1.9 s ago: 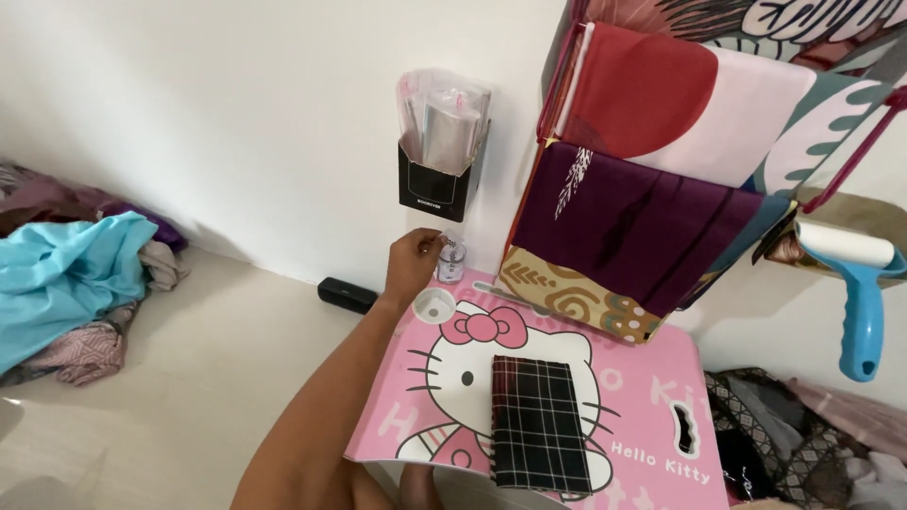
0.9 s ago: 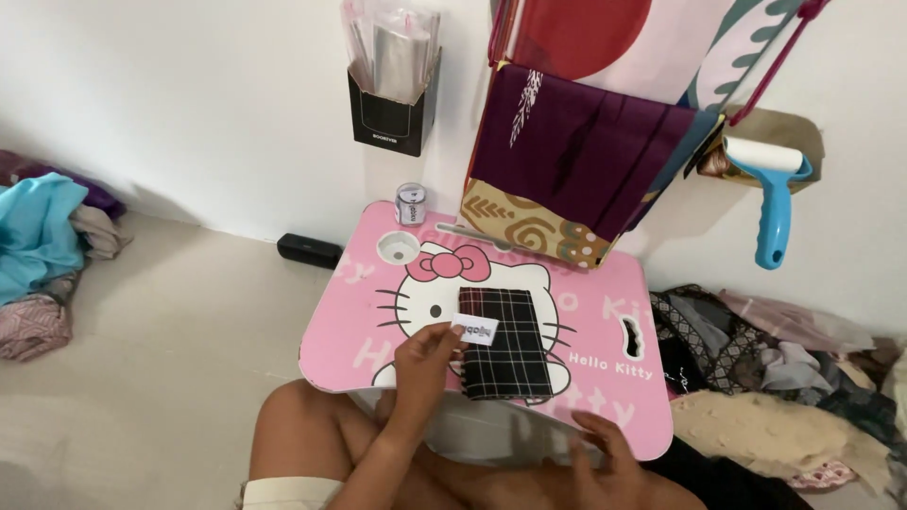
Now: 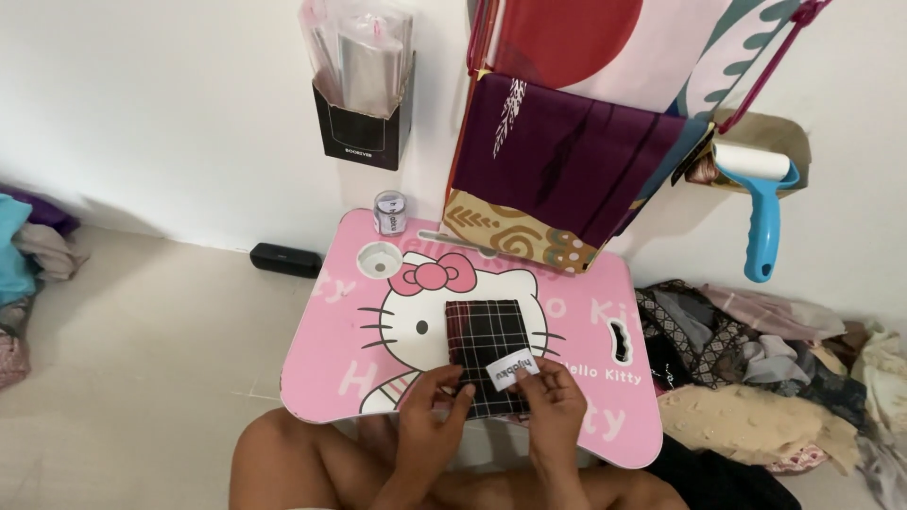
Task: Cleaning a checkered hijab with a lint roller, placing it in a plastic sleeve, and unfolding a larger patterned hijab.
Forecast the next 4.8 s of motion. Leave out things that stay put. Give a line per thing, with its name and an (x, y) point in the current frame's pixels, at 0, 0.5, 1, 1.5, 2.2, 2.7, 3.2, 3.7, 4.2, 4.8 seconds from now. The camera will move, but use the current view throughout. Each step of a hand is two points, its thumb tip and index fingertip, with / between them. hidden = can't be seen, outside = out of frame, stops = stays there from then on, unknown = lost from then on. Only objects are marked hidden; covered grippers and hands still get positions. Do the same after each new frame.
black checkered hijab: (489, 354) (505, 369) (508, 365) (520, 373) (516, 388) (517, 390) (517, 390) (517, 386) (524, 373) (518, 371)
white hijabku label card: (512, 370) (521, 357) (519, 345) (521, 357) (515, 371) (516, 376) (516, 376) (515, 374) hidden hidden
left hand: (468, 388)/(461, 372) (523, 472)/(520, 441) (499, 421)/(493, 382) (504, 434)/(506, 373) (482, 405)/(496, 391) (475, 413)/(493, 397) (469, 416)/(494, 392) (469, 417)/(500, 378) (477, 374)/(485, 334) (476, 356)/(476, 334)
right hand: (520, 373)/(529, 362) (526, 347)/(526, 325) (538, 343)/(533, 320) (503, 427)/(515, 378) (537, 441)/(512, 388) (541, 434)/(517, 395) (547, 442)/(516, 396) (557, 441)/(526, 395) (567, 394)/(566, 363) (560, 383)/(556, 361)

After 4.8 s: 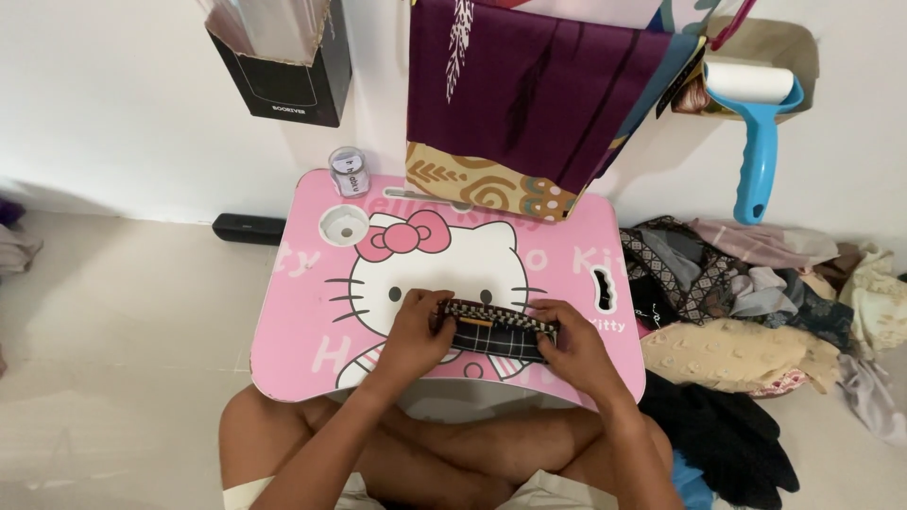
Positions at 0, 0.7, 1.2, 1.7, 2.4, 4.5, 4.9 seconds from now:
black checkered hijab: (496, 331) (472, 369) (464, 378) (462, 394) (483, 368) hidden (497, 312)
left hand: (449, 321)/(450, 297) (448, 317)/(443, 287) (460, 419)/(452, 394) (465, 443)/(450, 401) (489, 418)/(478, 372) outside outside
right hand: (539, 340)/(534, 319) (500, 399)/(449, 345) (466, 414)/(454, 347) (474, 402)/(456, 338) (468, 378)/(489, 314) unknown

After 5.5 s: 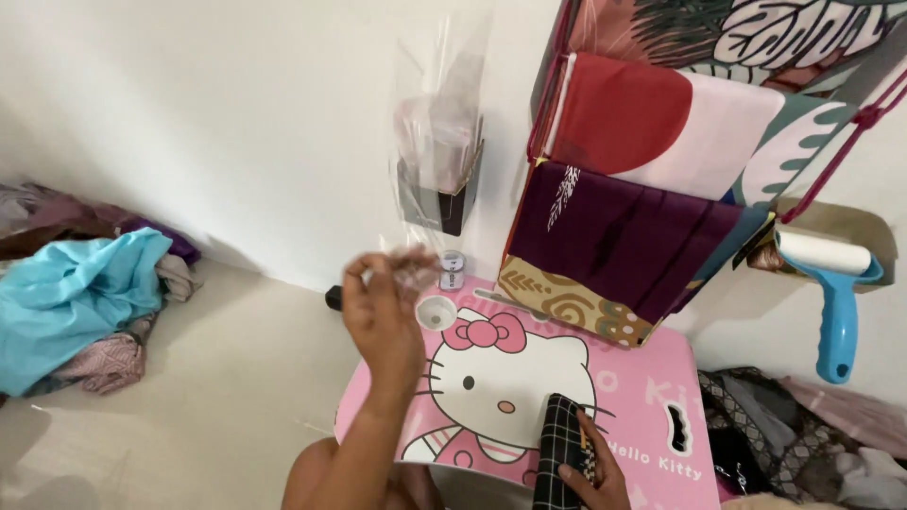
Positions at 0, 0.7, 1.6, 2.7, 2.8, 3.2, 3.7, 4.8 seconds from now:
black checkered hijab: (564, 453) (585, 465) (572, 460) outside outside outside outside outside
clear plastic sleeve: (432, 149) (510, 400) (473, 426) (474, 430) (472, 431) (466, 437) (476, 455) (535, 504)
left hand: (379, 260)/(385, 263) (427, 342)/(431, 345) (453, 333)/(447, 312) (457, 477)/(461, 484) (460, 477)/(464, 483) (475, 490)/(475, 500) outside outside
right hand: (560, 460)/(579, 413) (590, 458)/(607, 419) (574, 456)/(602, 417) outside outside outside outside outside

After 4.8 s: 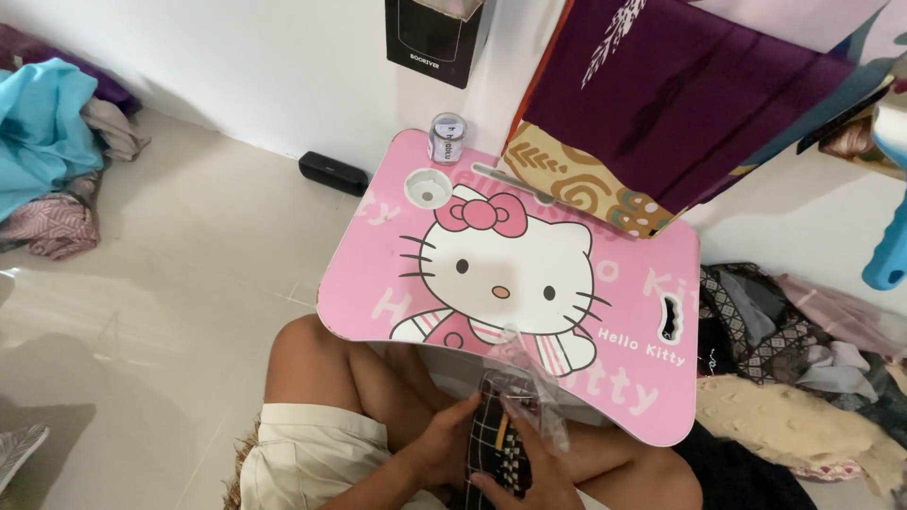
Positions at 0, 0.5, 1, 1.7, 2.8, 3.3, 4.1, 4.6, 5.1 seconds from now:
black checkered hijab: (500, 439) (498, 440) (495, 433) (481, 453) (497, 368) (510, 364) (521, 367) (516, 374) (507, 373)
clear plastic sleeve: (524, 385) (526, 385) (519, 387) (513, 397) (481, 285) (485, 293) (491, 304) (484, 303) (480, 328)
left hand: (481, 393)/(515, 406) (475, 383)/(498, 379) (474, 391)/(499, 402) (480, 403)/(497, 419) (455, 328)/(483, 336) (477, 329)/(514, 326) (520, 372)/(531, 367) (442, 338)/(431, 307) (475, 367)/(491, 353)
right hand: (475, 473)/(506, 399) (487, 475)/(506, 397) (486, 474)/(508, 385) (563, 434)/(557, 397) (508, 411)/(510, 378) (527, 410)/(528, 385) (529, 413)/(533, 389) (525, 421)/(548, 392) (521, 420)/(546, 402)

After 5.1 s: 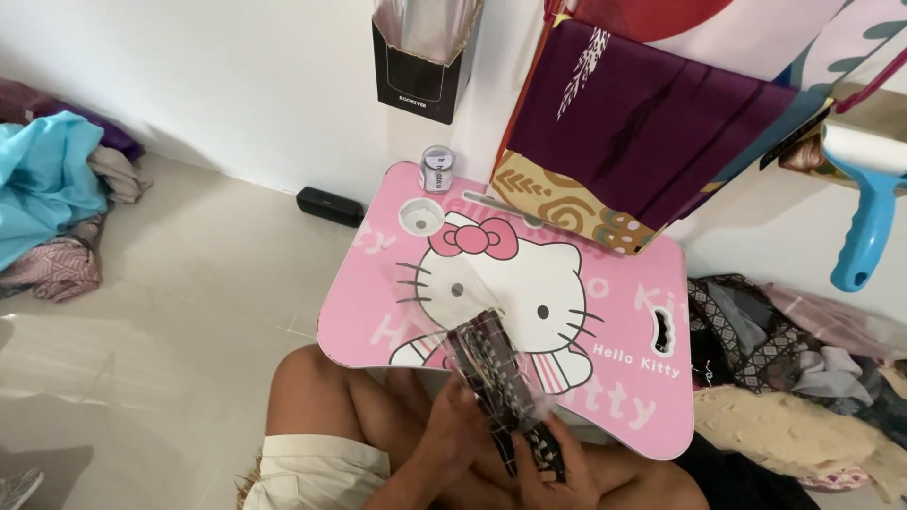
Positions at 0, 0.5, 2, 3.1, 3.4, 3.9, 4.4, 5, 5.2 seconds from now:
black checkered hijab: (503, 390) (488, 377) (484, 375) (518, 326) (517, 329) (514, 325) (508, 361) (527, 395) (546, 385)
white hijabku label card: hidden hidden (499, 354) (525, 307) (526, 311) (521, 305) (506, 336) (503, 379) (519, 389)
clear plastic sleeve: (475, 347) (458, 341) (495, 389) (523, 347) (522, 348) (519, 346) (522, 372) (544, 395) (561, 381)
left hand: (471, 385)/(486, 371) (462, 333)/(466, 327) (423, 334)/(487, 339) (470, 335)/(450, 300) (491, 386)/(486, 338) (474, 398)/(500, 363) (511, 438)/(516, 399) (510, 385)/(496, 343) (541, 375)/(527, 308)
right hand: (518, 436)/(542, 416) (500, 443)/(536, 412) (495, 437)/(481, 414) (519, 391)/(501, 352) (505, 399)/(504, 359) (548, 442)/(545, 423) (515, 433)/(498, 423) (560, 428)/(575, 441) (577, 415)/(588, 394)

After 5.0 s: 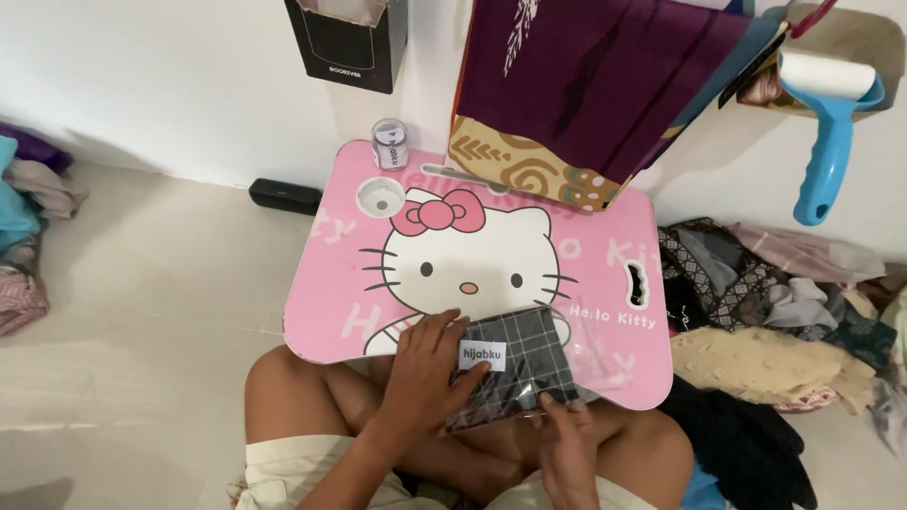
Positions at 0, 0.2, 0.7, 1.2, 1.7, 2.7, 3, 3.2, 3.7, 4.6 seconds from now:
black checkered hijab: (507, 368) (525, 356) (504, 292) (497, 295) (497, 295) (500, 305) (521, 316) (534, 296) (538, 289) (537, 304)
white hijabku label card: (482, 356) (498, 364) hidden hidden hidden hidden hidden hidden hidden hidden
clear plastic sleeve: (524, 366) (540, 350) (499, 314) (496, 327) (496, 327) (497, 328) (522, 316) (535, 294) stops
left hand: (487, 362)/(469, 322) (516, 349)/(497, 282) (455, 338)/(480, 304) (428, 379)/(471, 341) (437, 366)/(470, 346) (434, 359)/(447, 353) (460, 302)/(468, 290) (477, 285)/(474, 250) (483, 280)/(486, 271) (482, 267)/(472, 254)
right hand: (545, 395)/(560, 405) (559, 380)/(569, 358) (549, 364)/(546, 326) (538, 369)/(534, 332) (478, 283)/(511, 248) (548, 386)/(545, 381) (593, 341)/(595, 339) (604, 307)/(611, 309) (608, 304)/(607, 300) (614, 305)/(595, 299)

